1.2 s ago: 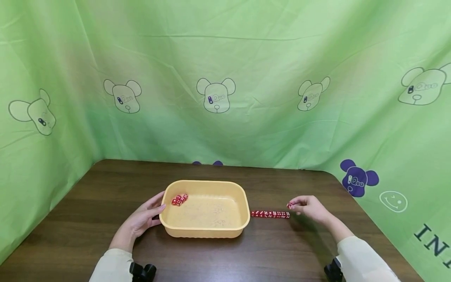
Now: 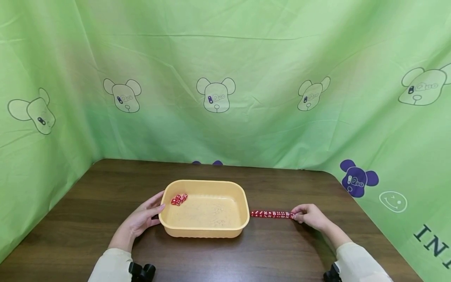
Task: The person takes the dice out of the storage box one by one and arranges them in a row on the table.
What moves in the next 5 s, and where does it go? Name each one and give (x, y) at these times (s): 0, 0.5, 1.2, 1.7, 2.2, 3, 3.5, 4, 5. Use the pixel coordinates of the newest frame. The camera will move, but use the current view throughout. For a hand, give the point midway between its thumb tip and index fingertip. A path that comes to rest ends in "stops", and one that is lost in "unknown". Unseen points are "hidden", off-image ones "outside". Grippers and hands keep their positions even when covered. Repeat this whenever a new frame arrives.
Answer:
right hand: (303, 217) (303, 216) (303, 201) (283, 183) (258, 175) (219, 177) (199, 183) (191, 192) (190, 203)

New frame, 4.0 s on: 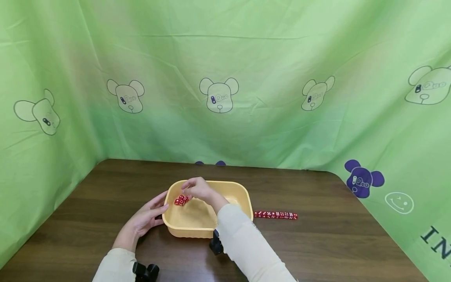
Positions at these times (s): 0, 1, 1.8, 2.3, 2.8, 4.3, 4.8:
red die with white pips: (181, 203) (182, 202) (184, 205) (184, 205) (191, 197) (250, 179) (278, 188)
right hand: (194, 192) (193, 203) (196, 207) (197, 208) (202, 203) (262, 182) (291, 190)

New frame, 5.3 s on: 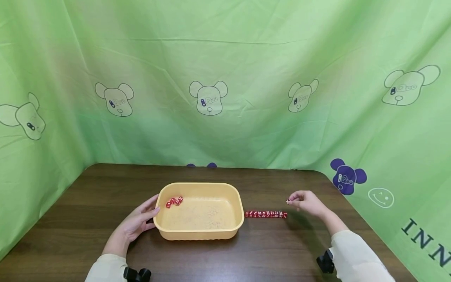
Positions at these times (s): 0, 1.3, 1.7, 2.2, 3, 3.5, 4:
red die with white pips: (288, 201) (290, 215) stops
right hand: (300, 203) (300, 216) (301, 216) (303, 201) (270, 178) (240, 173) (214, 176)

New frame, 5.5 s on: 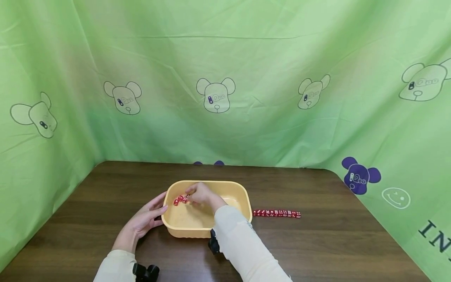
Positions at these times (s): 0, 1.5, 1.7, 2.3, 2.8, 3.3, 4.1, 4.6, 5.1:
red die with white pips: (188, 197) (191, 198) (195, 195) (209, 184) (226, 179) (253, 181) (290, 194) (302, 208) (304, 215)
right hand: (199, 197) (205, 202) (209, 199) (219, 186) (237, 180) (264, 182) (302, 195) (313, 208) (315, 216)

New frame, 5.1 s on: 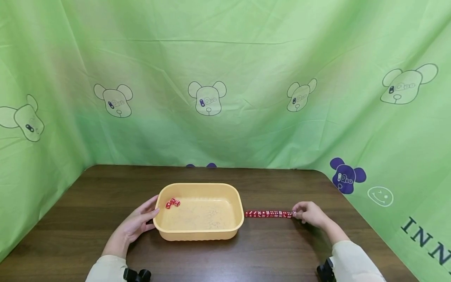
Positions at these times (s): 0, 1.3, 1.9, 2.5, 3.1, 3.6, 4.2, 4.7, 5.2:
right hand: (305, 215) (307, 202) (285, 179) (252, 174) (218, 177) (197, 188) (188, 198) (189, 201) (189, 205)

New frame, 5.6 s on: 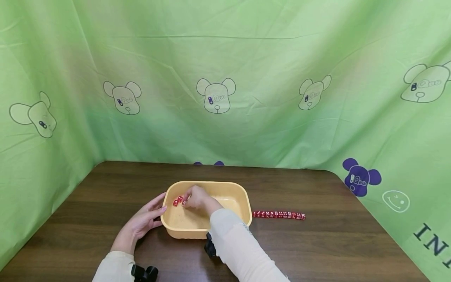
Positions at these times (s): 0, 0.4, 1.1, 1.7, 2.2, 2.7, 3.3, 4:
red die with white pips: (184, 203) (185, 203) (188, 197) (205, 187) (220, 182) (242, 183) (283, 192) (307, 210)
right hand: (197, 205) (197, 206) (201, 201) (216, 189) (231, 183) (254, 183) (294, 194) (318, 211)

